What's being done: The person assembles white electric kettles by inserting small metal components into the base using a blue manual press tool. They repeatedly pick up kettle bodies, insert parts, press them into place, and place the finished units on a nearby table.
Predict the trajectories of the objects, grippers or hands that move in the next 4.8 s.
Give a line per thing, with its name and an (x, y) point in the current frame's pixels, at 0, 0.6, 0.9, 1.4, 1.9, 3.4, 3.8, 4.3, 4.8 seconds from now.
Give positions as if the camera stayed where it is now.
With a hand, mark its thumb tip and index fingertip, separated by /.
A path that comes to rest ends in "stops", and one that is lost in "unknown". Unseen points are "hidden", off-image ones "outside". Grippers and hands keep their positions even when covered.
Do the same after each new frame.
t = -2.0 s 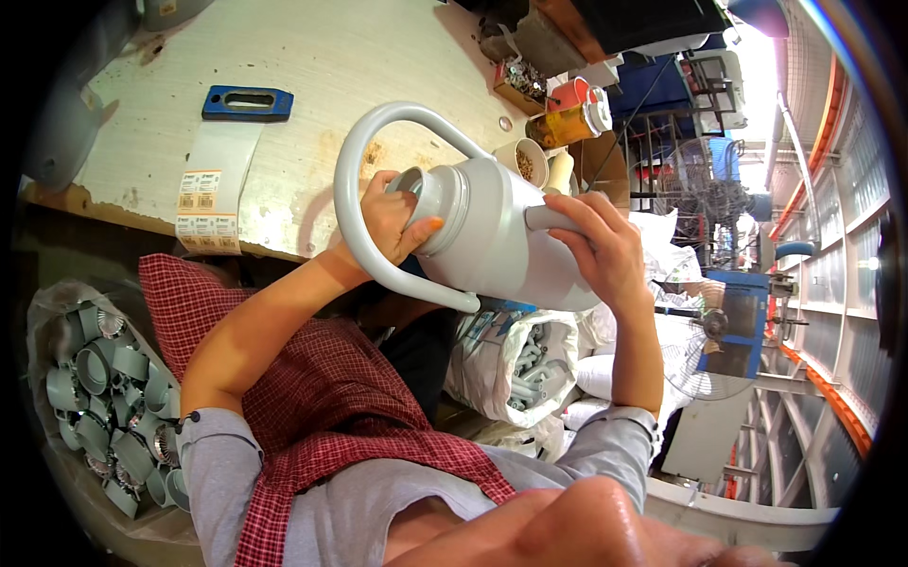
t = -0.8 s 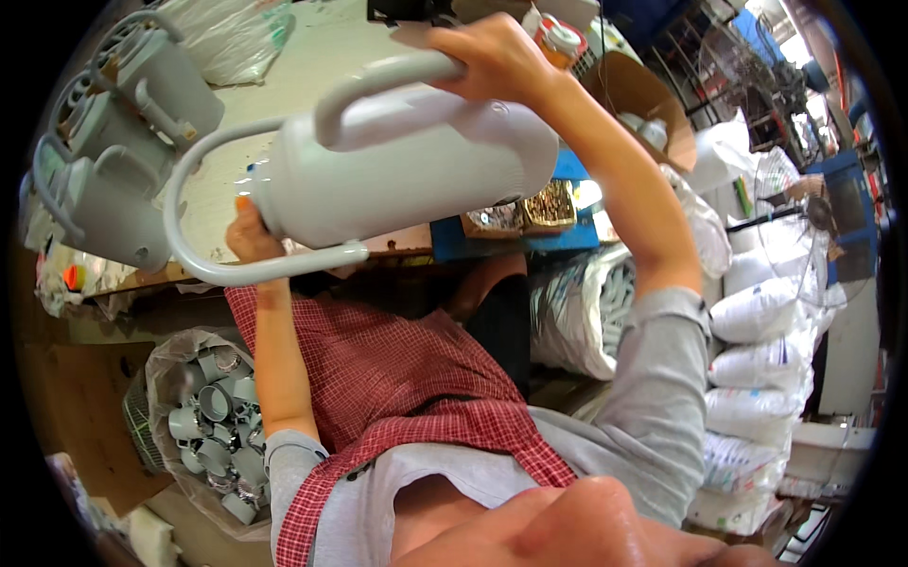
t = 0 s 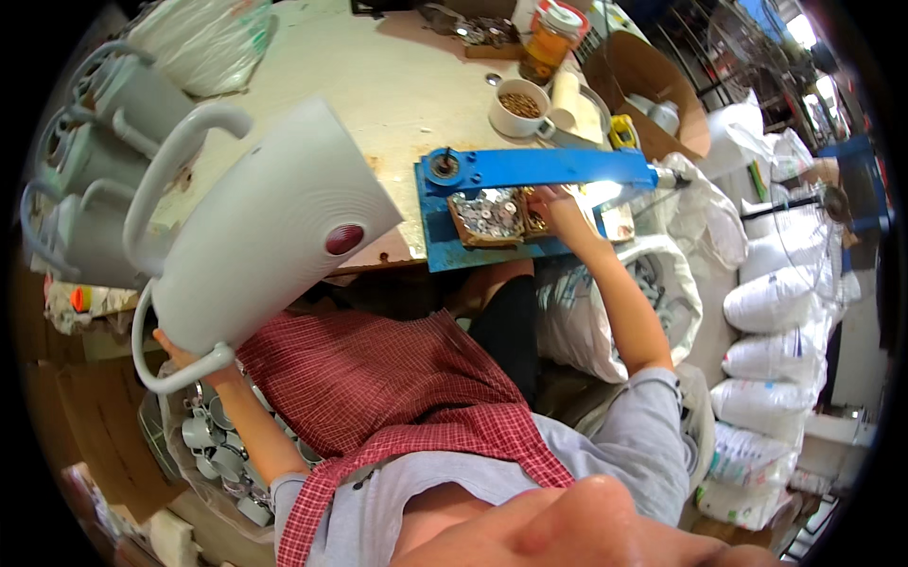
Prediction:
grey kettle body with carry handle: (270, 234) (312, 241) (302, 248) (304, 260) (310, 249) (384, 212) (378, 209) (376, 212) (347, 216)
left hand: (162, 332)/(172, 305) (171, 325)/(195, 306) (169, 337)/(192, 315) (171, 346)/(188, 321) (174, 335)/(192, 312) (229, 260)/(256, 267) (217, 248)/(250, 254) (231, 251)/(268, 256) (263, 218)/(289, 218)
right hand: (533, 206)/(531, 195) (498, 165)/(495, 156) (460, 153)/(463, 152) (499, 220)/(495, 208) (505, 217)/(498, 210) (455, 114)/(456, 49) (461, 126)/(444, 94) (453, 148)/(444, 107) (405, 147)/(406, 109)

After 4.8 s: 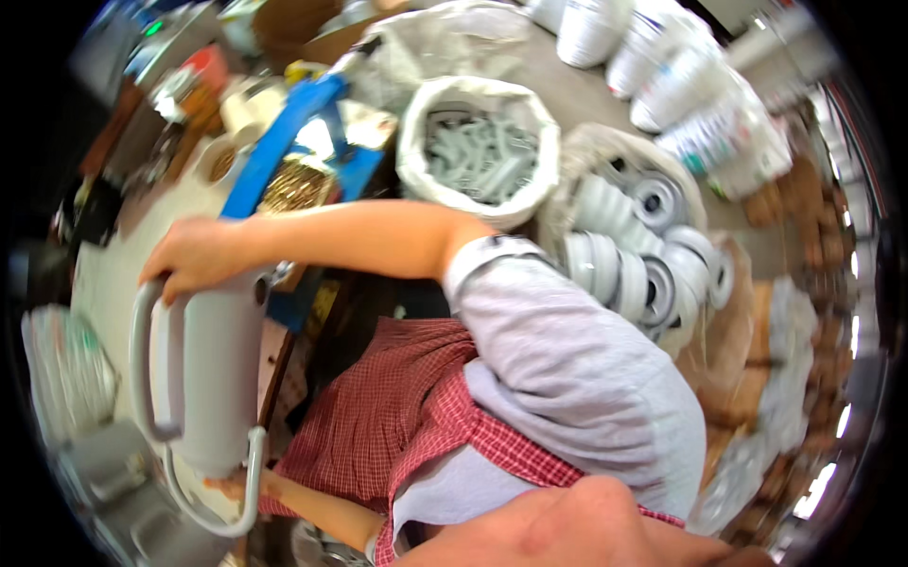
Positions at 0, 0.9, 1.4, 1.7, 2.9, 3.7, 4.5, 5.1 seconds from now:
grey kettle body with carry handle: (220, 369) (202, 454) (286, 390) (272, 464) (287, 535) (371, 493) (285, 485) (374, 537)
round grey kettle base cap: (717, 276) (717, 280) (389, 251) (253, 421) (236, 515) (406, 385) (233, 464) (396, 412)
left hand: (199, 425)/(211, 404) (229, 390)/(236, 368) (260, 512)/(250, 488) (287, 524)/(282, 505) outside outside outside outside
right hand: (174, 307)/(153, 286) (710, 287)/(727, 272) (440, 279)/(416, 164) (348, 393)/(265, 350) (221, 399)/(188, 380) (412, 414)/(334, 408) (202, 404)/(177, 391) (216, 428)/(195, 422)

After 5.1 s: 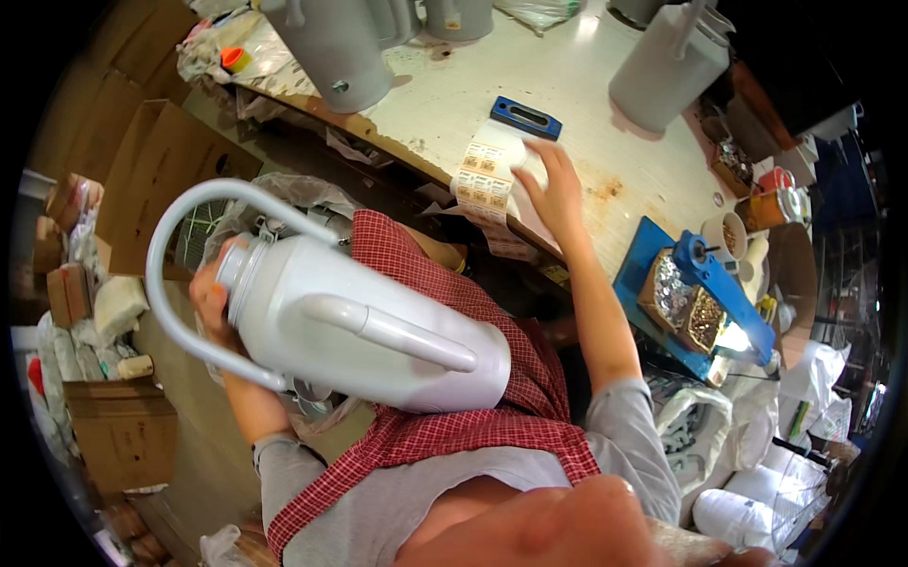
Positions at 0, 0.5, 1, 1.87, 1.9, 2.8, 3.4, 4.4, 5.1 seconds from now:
grey kettle body with carry handle: (362, 326) (380, 312) (383, 298) (375, 293) (370, 283) (393, 0) outside stops
grey kettle body with carry handle: (667, 71) (667, 71) (667, 71) (667, 71) (667, 71) (667, 71) (647, 68) (502, 311) (511, 313)
round grey kettle base cap: (495, 366) (505, 363) (478, 393) (474, 384) (473, 379) hidden hidden hidden hidden
small white and orange sticker: hidden (491, 163) (491, 375) (473, 344) (472, 337) (419, 47) stops
left hand: (222, 289)/(250, 284) (253, 247)/(255, 263) (266, 200)/(286, 203) (247, 191)/(270, 196) (242, 181)/(265, 189) (307, 58)/(291, 52) (402, 77)/(423, 69) (532, 155)/(558, 187) (536, 176)/(555, 195)
right hand: (520, 170)/(529, 145) (496, 166)/(504, 161) (488, 379)/(470, 350) (481, 387)/(476, 298) (482, 362)/(489, 261) (405, 19)/(426, 8) outside/(730, 6) (693, 313)/(697, 309) (696, 311)/(702, 304)

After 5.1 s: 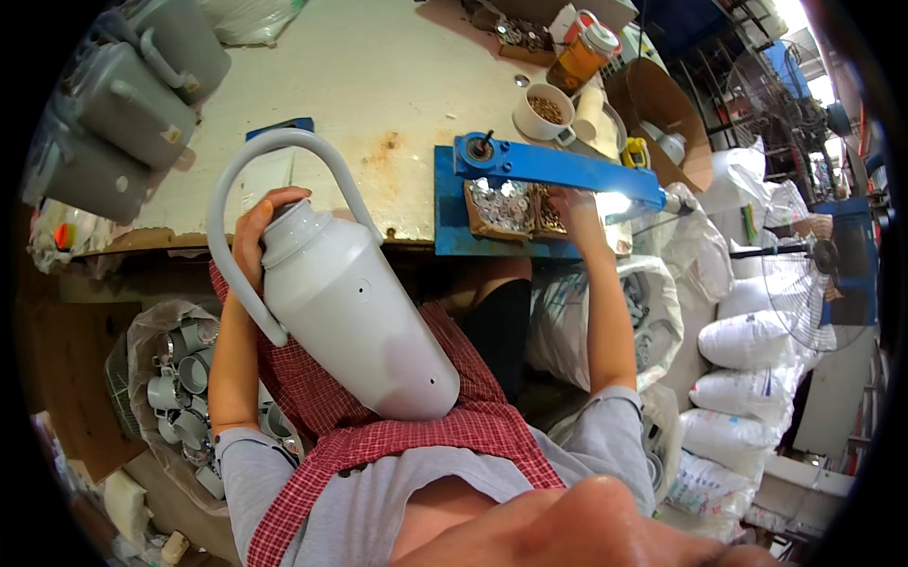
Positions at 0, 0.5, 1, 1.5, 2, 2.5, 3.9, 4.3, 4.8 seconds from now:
grey kettle body with carry handle: (362, 319) (362, 318) (361, 317) (363, 321) (353, 324) (345, 331) (523, 189) (523, 195) (469, 191)
left hand: (265, 203)/(304, 200) (281, 226)/(310, 198) (271, 229)/(295, 198) (285, 231)/(298, 205) (270, 254)/(253, 265) (249, 261)/(238, 269) (388, 170)/(408, 183) (387, 173)/(407, 182) (308, 203)/(325, 200)
right hand: (553, 199)/(555, 188) (562, 213)/(564, 207) (497, 134)/(501, 130) (500, 148)/(502, 136) (496, 200)/(503, 197) (543, 202)/(537, 190) (637, 235)/(637, 222) (634, 234)/(634, 219) (607, 229)/(605, 219)

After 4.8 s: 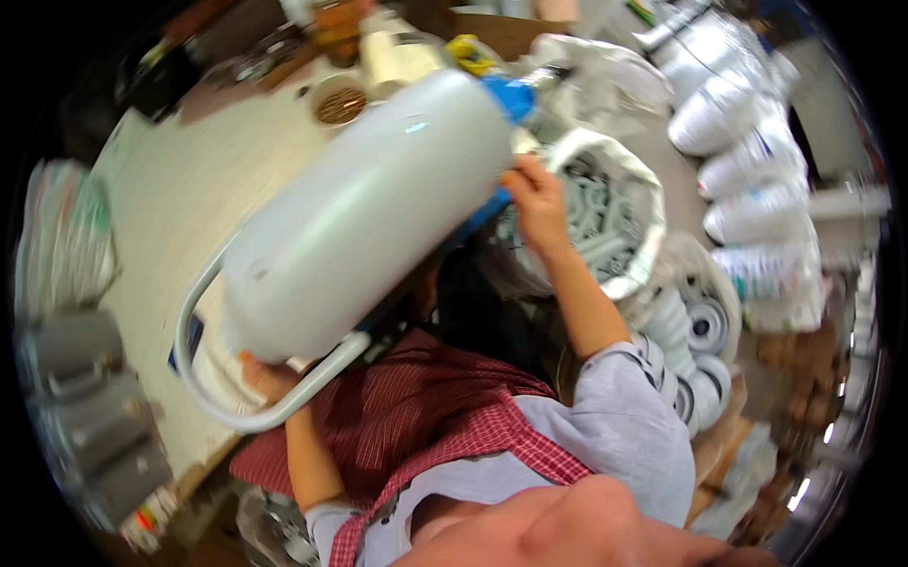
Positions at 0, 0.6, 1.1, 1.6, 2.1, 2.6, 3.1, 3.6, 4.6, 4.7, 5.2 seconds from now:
grey kettle body with carry handle: (362, 220) (339, 213) (340, 206) (374, 208) (334, 245) (326, 254) (318, 262) (339, 249) (234, 341) (232, 344) (236, 359)
grey plastic side handle: hidden hidden (647, 219) (553, 134) (311, 151) (282, 237) (285, 233) (291, 229) (140, 326) (143, 326) (150, 338)
left hand: (250, 361)/(257, 350) (210, 349)/(216, 318) (214, 342)/(218, 310) (259, 318)/(283, 318) (264, 313)/(288, 304) (267, 313)/(289, 301) (275, 315)/(289, 301) (271, 303)/(294, 293) (195, 483)/(201, 454) (196, 478)/(199, 448) (202, 484)/(207, 455)
right hand: (500, 178)/(493, 167) (551, 201)/(560, 188) (636, 223)/(649, 205) (509, 193)/(489, 190) (325, 191)/(294, 136) (305, 238)/(258, 245) (312, 239)/(265, 243) (312, 239)/(271, 239) (424, 196)/(419, 191) (424, 195)/(418, 183) (432, 219)/(427, 214)

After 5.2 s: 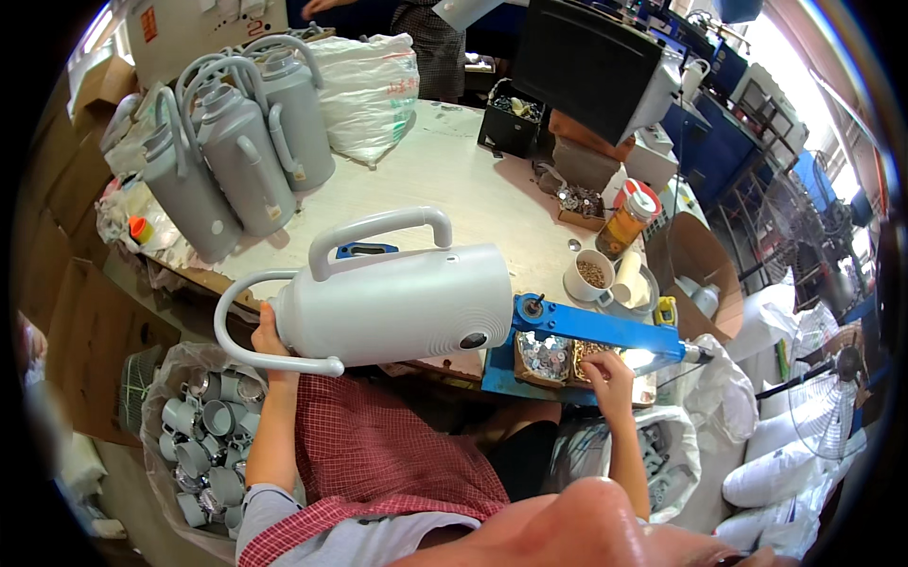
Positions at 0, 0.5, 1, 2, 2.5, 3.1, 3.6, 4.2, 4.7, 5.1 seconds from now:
grey kettle body with carry handle: (397, 305) (387, 300) (388, 297) (384, 303) (387, 318) (447, 316) (480, 319) (473, 320) stops
grey plastic side handle: (376, 223) (359, 217) (358, 207) (350, 214) (340, 221) (417, 256) (461, 272) (483, 252) stops
left hand: (261, 304)/(287, 304) (249, 302)/(277, 298) (248, 297)/(274, 294) (244, 314)/(269, 308) (245, 318)/(267, 310) (275, 309)/(305, 306) (325, 296)/(352, 300) (325, 283)/(352, 303) (330, 284)/(354, 299) (328, 280)/(351, 294)
right hand: (588, 366)/(588, 361) (555, 304)/(552, 300) (547, 298)/(547, 296) (534, 357)/(535, 350) (576, 326)/(580, 314) (560, 338)/(575, 306) (574, 349)/(590, 329) (545, 285)/(543, 254) (546, 280)/(544, 249) (550, 276)/(552, 246)

